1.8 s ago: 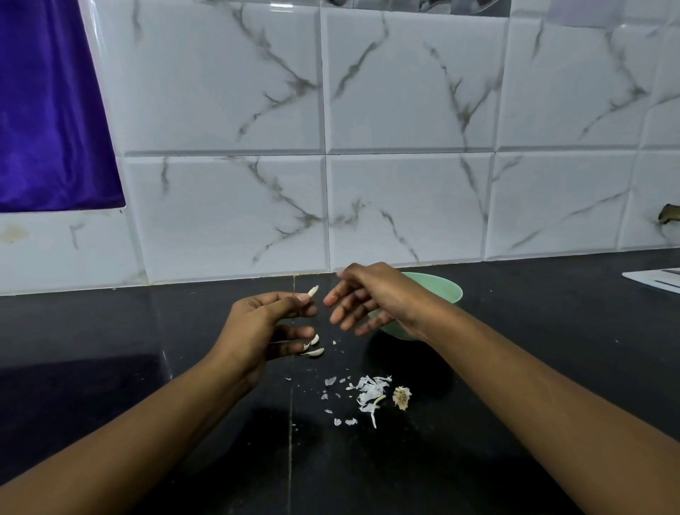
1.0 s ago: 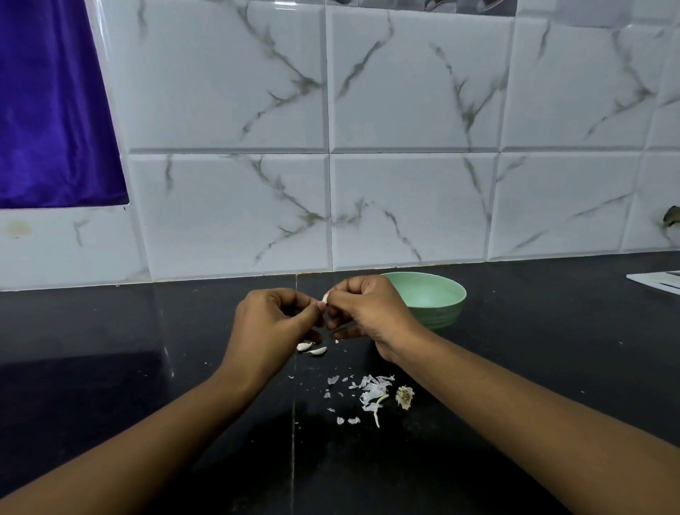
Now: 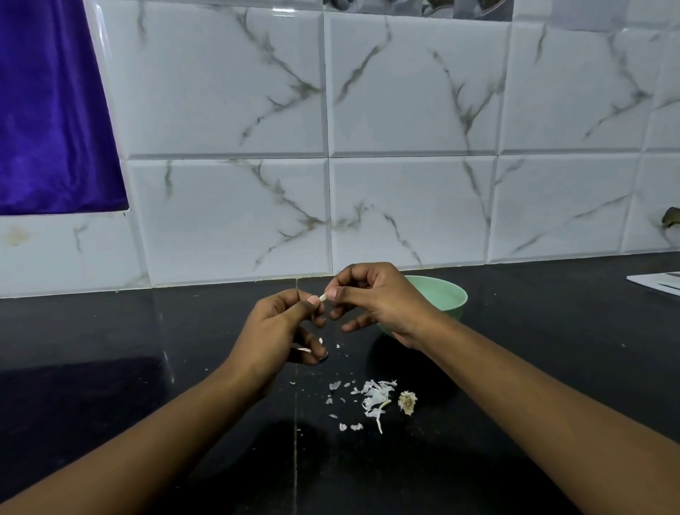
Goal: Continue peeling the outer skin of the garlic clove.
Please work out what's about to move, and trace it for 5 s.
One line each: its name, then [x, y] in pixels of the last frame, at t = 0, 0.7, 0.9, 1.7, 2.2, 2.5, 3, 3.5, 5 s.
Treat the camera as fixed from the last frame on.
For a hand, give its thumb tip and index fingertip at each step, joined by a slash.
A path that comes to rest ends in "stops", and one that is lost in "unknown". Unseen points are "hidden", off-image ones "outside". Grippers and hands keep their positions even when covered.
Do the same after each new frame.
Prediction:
left hand: [317, 297]/[323, 314] [327, 308]/[325, 315] [318, 302]/[317, 310] [324, 312]/[324, 308] [322, 307]/[320, 308] [311, 302]/[315, 311] [318, 301]/[325, 314] [316, 298]/[319, 312] [323, 302]/[323, 307]
right hand: [325, 294]/[326, 294] [332, 285]/[335, 305] [329, 284]/[329, 299] [321, 303]/[325, 317] [324, 291]/[327, 299] [340, 312]/[331, 297] [324, 297]/[323, 299] [326, 293]/[324, 290] [337, 301]/[349, 303]

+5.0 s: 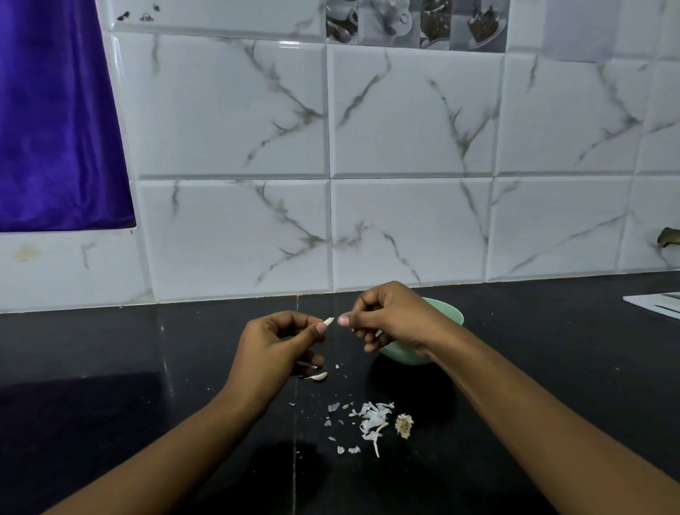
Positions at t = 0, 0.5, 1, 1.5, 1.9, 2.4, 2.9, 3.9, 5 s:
small slender garlic clove: [328, 322] [323, 321] [320, 321] [316, 325] [317, 324] [321, 323] [315, 327] [324, 321] [316, 323]
left hand: [323, 325]/[323, 330] [319, 325]/[320, 330] [318, 322]/[321, 332] [309, 329]/[315, 334] [312, 324]/[318, 334] [315, 322]/[321, 334] [311, 329]/[311, 337] [319, 328]/[324, 323] [317, 323]/[317, 329]
right hand: [336, 325]/[348, 327] [322, 328]/[321, 327] [319, 327]/[318, 327] [313, 330]/[318, 334] [315, 330]/[317, 333] [321, 328]/[323, 332] [315, 320]/[316, 333] [324, 320]/[323, 313] [316, 327]/[319, 323]

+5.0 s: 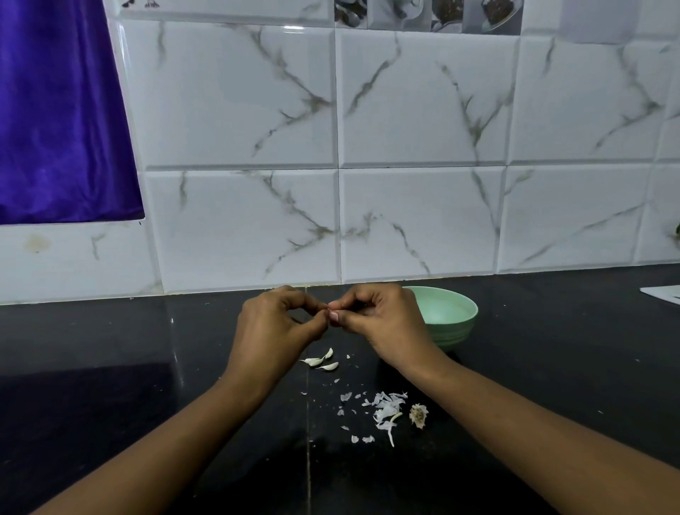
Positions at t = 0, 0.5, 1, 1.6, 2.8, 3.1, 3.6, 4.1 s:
small slender garlic clove: [328, 311] [326, 312] [351, 310] [361, 315] [338, 309] [337, 309] [341, 311] [346, 306]
left hand: [330, 312]/[330, 317] [327, 316]/[321, 323] [326, 317]/[338, 332] [341, 355]/[350, 351] [335, 318]/[338, 321] [336, 320]/[335, 320] [339, 318]/[340, 323] [345, 314]/[348, 326]
right hand: [328, 315]/[332, 311] [327, 314]/[329, 310] [352, 303]/[352, 302] [360, 308]/[360, 309] [343, 304]/[341, 308] [335, 314]/[338, 313] [339, 313]/[342, 319] [352, 281]/[349, 303]

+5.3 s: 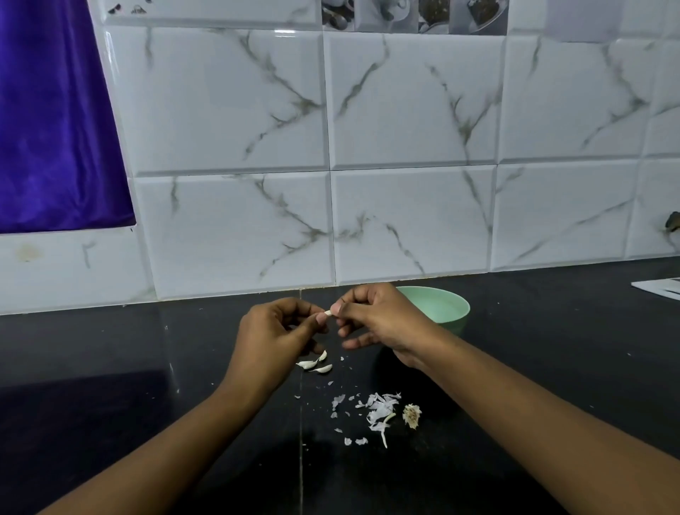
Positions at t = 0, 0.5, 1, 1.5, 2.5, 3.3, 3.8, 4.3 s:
left hand: [324, 316]/[327, 319] [316, 318]/[319, 325] [319, 318]/[322, 322] [316, 313]/[317, 319] [317, 318]/[319, 330] [321, 322]/[330, 334] [318, 319]/[318, 333] [319, 322]/[323, 335]

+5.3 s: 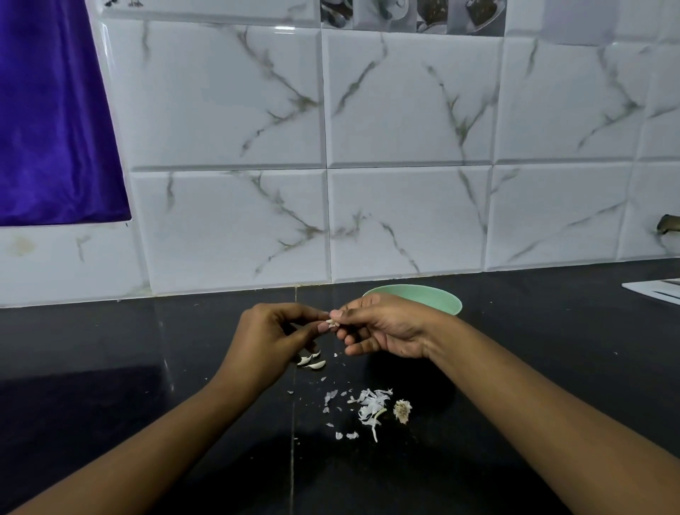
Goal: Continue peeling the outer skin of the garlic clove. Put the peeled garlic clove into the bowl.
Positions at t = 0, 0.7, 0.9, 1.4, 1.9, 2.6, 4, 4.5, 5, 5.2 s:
small slender garlic clove: [330, 323] [315, 314] [326, 307] [391, 290] hidden hidden hidden hidden hidden hidden
left hand: [329, 328]/[334, 319] [310, 312]/[316, 327] [320, 301]/[325, 319] [386, 288]/[394, 287] [348, 292]/[347, 297] [327, 322]/[327, 333] [327, 353]/[329, 354] [320, 329]/[292, 354] [305, 332]/[292, 350] [306, 340]/[303, 343]
right hand: [327, 314]/[317, 328] [332, 319]/[334, 331] [335, 350]/[336, 354] [342, 353]/[340, 357] [344, 341]/[334, 343] [342, 334]/[322, 323] [418, 273]/[416, 271] [376, 271]/[388, 290] [324, 359]/[311, 342] [327, 359]/[312, 346]

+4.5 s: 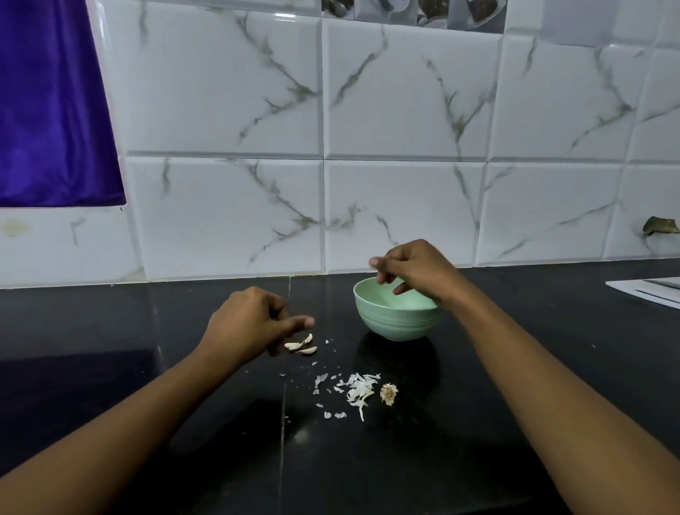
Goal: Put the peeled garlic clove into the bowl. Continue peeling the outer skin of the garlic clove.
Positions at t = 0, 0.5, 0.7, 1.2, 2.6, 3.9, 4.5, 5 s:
unpeeled garlic clove: [308, 350] [308, 350] [309, 348] [309, 316] [316, 320] [312, 311] [312, 302] [317, 290]
left hand: [312, 315]/[284, 338] [297, 318]/[285, 335] [298, 325]/[295, 329] [305, 321]/[308, 318] [309, 324]/[309, 326] [306, 312]/[309, 313] [304, 303]/[303, 298] [314, 301]/[310, 300]
right hand: [368, 261]/[379, 279] [315, 345]/[304, 328] [318, 344]/[305, 331] [314, 315]/[318, 292] [318, 318]/[313, 270] [339, 296]/[327, 309] [323, 290]/[320, 291] [317, 297]/[323, 286]

